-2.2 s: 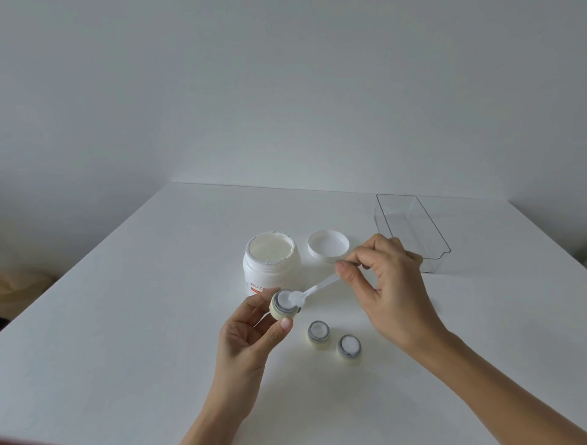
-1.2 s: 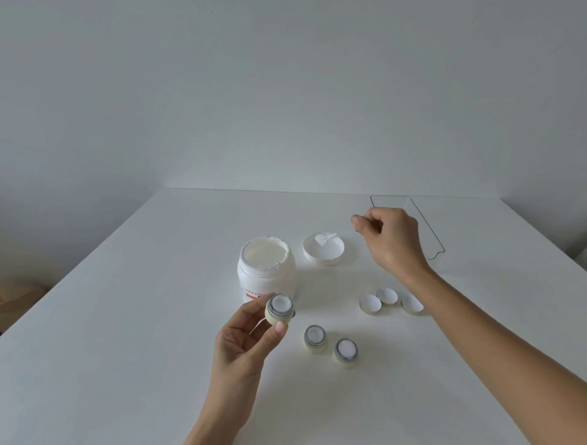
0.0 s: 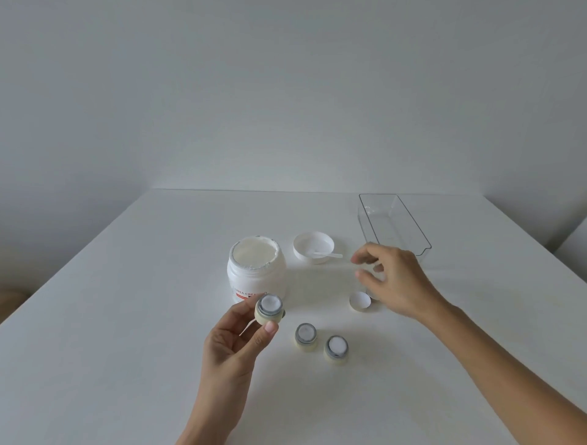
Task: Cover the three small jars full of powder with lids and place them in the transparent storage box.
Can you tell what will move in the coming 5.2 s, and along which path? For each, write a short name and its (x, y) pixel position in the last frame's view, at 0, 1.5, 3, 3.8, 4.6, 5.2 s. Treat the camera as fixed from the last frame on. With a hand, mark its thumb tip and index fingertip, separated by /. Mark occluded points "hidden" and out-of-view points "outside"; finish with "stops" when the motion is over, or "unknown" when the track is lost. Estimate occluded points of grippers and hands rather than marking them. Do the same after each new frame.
small cream jar: (269, 309) (328, 335) (339, 331) (361, 313) (363, 322) (363, 322)
small cream jar: (305, 336) (305, 336) (305, 336) (305, 336) (314, 325) (331, 321)
small gold lid: (360, 301) (340, 331) (348, 326) (362, 307) (364, 314) (364, 314)
small gold lid: (373, 295) hidden hidden hidden (373, 290) (356, 311)
left hand: (275, 331)/(270, 299) (337, 358)/(332, 321) (354, 356)/(335, 322) (316, 359)/(301, 311) (327, 349)/(314, 324) (341, 337)/(332, 304)
right hand: (357, 269)/(351, 260) (335, 342)/(336, 290) (339, 327)/(344, 290) (360, 315)/(348, 285) (378, 296)/(372, 268) (355, 325)/(343, 280)

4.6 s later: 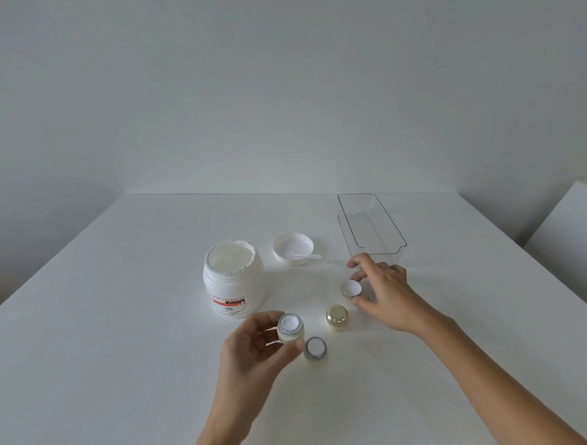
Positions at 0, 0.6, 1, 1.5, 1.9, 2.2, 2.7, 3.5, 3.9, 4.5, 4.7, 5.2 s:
small cream jar: (291, 328) (306, 323) (307, 326) (304, 327) (306, 328) (310, 329) (311, 326) (349, 292) (347, 296) stops
small cream jar: (316, 350) (316, 350) (316, 350) (316, 350) (316, 350) (316, 350) (316, 350) (316, 350) (316, 346) (329, 322) (336, 327) (333, 338)
small gold lid: (351, 289) (329, 312) (318, 323) (315, 322) (316, 324) (320, 326) (320, 323) (351, 285) stops
small gold lid: hidden hidden hidden hidden hidden hidden hidden hidden (380, 297) (359, 318) (352, 322) (337, 329)
left hand: (304, 351)/(291, 326) (316, 339)/(308, 306) (318, 346)/(314, 322) (321, 348)/(312, 318) (329, 351)/(312, 316) (329, 351)/(315, 316) (328, 350)/(314, 315) (329, 368)/(312, 329) (321, 364)/(311, 343) (330, 344)/(324, 314) (335, 347)/(328, 311) (335, 351)/(328, 331)
right hand: (356, 295)/(350, 268) (330, 326)/(316, 281) (326, 331)/(315, 281) (317, 325)/(319, 284) (315, 324)/(319, 291) (311, 316)/(318, 293) (314, 326)/(318, 287) (355, 293)/(338, 266) (371, 296)/(365, 263) (359, 332)/(349, 294) (354, 335)/(337, 293) (343, 341)/(335, 295)

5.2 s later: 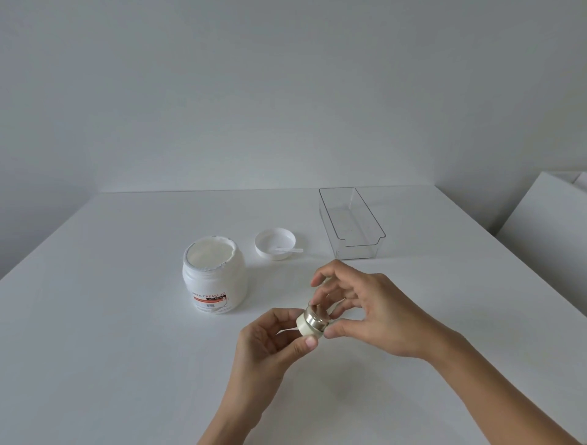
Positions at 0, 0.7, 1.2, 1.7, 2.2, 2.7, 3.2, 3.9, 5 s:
small cream jar: hidden hidden hidden hidden hidden hidden hidden (318, 310) (307, 287)
small cream jar: (306, 326) (304, 323) (308, 326) (303, 323) (305, 323) (309, 325) (323, 314) (362, 225) (361, 242)
small gold lid: (318, 303) (318, 303) (318, 303) (318, 303) (318, 303) (318, 303) (319, 304) (319, 305) (307, 283)
small gold lid: (316, 319) (314, 319) (319, 324) (314, 320) (314, 319) (319, 321) (330, 311) (368, 219) (361, 236)
left hand: (316, 341)/(309, 323) (316, 337)/(309, 320) (317, 342)/(312, 319) (320, 344)/(307, 316) (320, 344)/(309, 316) (322, 345)/(313, 315) (338, 333)/(326, 306) (329, 318)/(327, 293) (315, 296)/(314, 280)
right hand: (323, 331)/(314, 286) (311, 325)/(312, 289) (307, 306)/(315, 291) (308, 312)/(314, 290) (314, 323)/(312, 302) (310, 312)/(315, 297) (325, 312)/(330, 302) (366, 225)/(366, 219) (331, 264)/(331, 266)

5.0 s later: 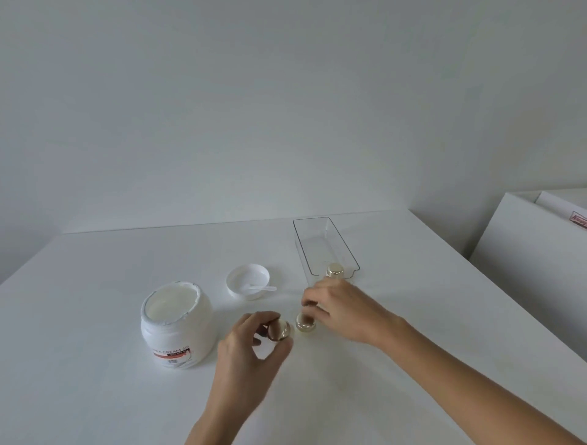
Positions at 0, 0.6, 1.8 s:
small cream jar: (278, 332) (317, 243) (319, 265)
small cream jar: (305, 326) (326, 333) (358, 250)
small gold lid: (278, 328) (311, 237) (318, 259)
small gold lid: (305, 320) (331, 327) (367, 245)
left hand: (287, 341)/(285, 325) (315, 243)/(313, 236) (311, 261)/(312, 246)
right hand: (304, 304)/(305, 305) (326, 330)/(319, 323) (366, 254)/(360, 245)

